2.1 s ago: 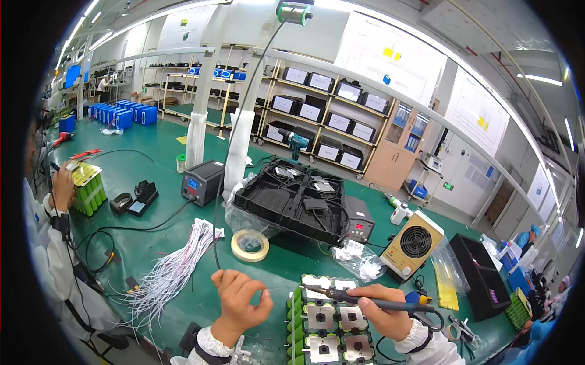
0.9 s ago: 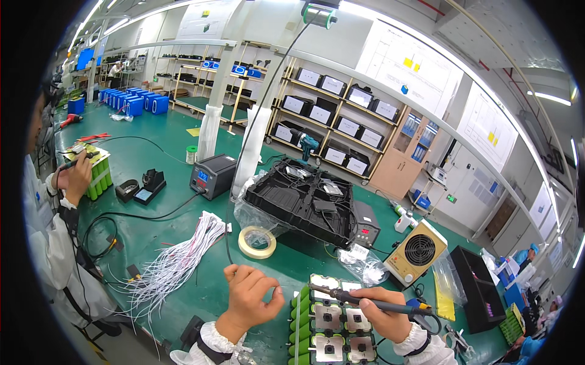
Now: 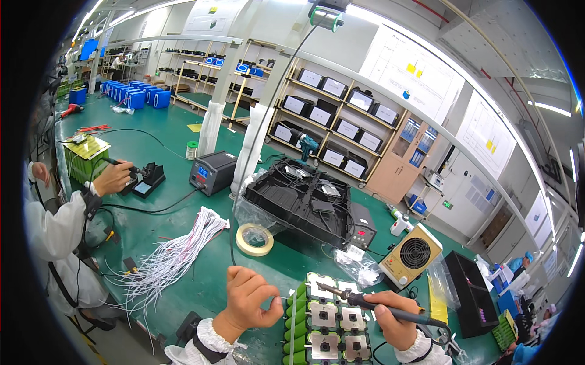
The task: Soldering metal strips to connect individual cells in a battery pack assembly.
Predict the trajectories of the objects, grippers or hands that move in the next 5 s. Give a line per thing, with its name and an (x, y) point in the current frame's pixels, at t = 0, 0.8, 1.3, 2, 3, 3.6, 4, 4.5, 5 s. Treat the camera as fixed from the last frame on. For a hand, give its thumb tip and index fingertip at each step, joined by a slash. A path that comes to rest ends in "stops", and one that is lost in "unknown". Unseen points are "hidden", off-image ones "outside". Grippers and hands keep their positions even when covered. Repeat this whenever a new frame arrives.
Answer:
soldering iron: (373, 306) (367, 334) (366, 333) (378, 339) outside outside outside outside outside
solder wire in black sleeve: (248, 161) (252, 165) (254, 167) (237, 165) (255, 181) (257, 182) (254, 182) (257, 195) (256, 192)
left hand: (274, 296)/(273, 295) (278, 306)/(276, 305) (282, 308)/(280, 306) (262, 307)/(262, 307) (281, 340)/(279, 342) (285, 341)/(284, 342) (272, 338)/(273, 337) outside outside
right hand: (375, 309)/(367, 299) (364, 334)/(359, 326) (366, 334)/(359, 325) (382, 343)/(374, 332) outside/(364, 363) outside/(364, 363) outside/(367, 359) outside outside

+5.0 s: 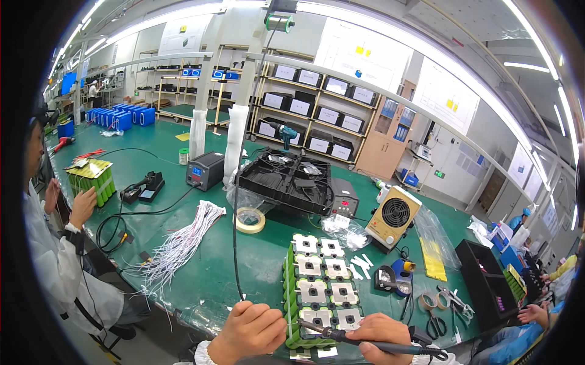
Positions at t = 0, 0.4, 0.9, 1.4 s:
solder wire in black sleeve: (239, 169) (241, 169) (246, 169) (223, 161)
left hand: (279, 326)/(279, 327) (280, 325)/(281, 325) (285, 324)/(287, 324) (244, 295)/(243, 292)

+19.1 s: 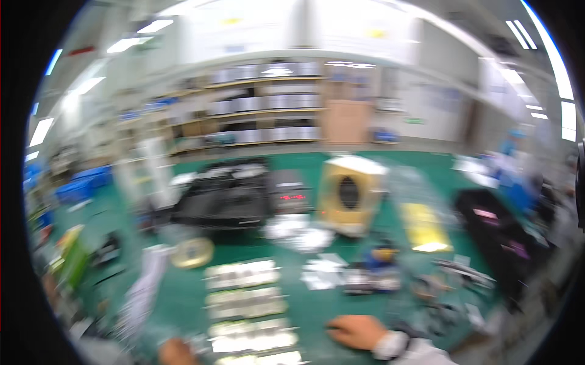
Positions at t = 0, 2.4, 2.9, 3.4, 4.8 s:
left hand: (188, 342)/(184, 344) (184, 340)/(183, 353) (184, 341)/(183, 352) (187, 342)/(186, 354) (237, 361)/(227, 348)

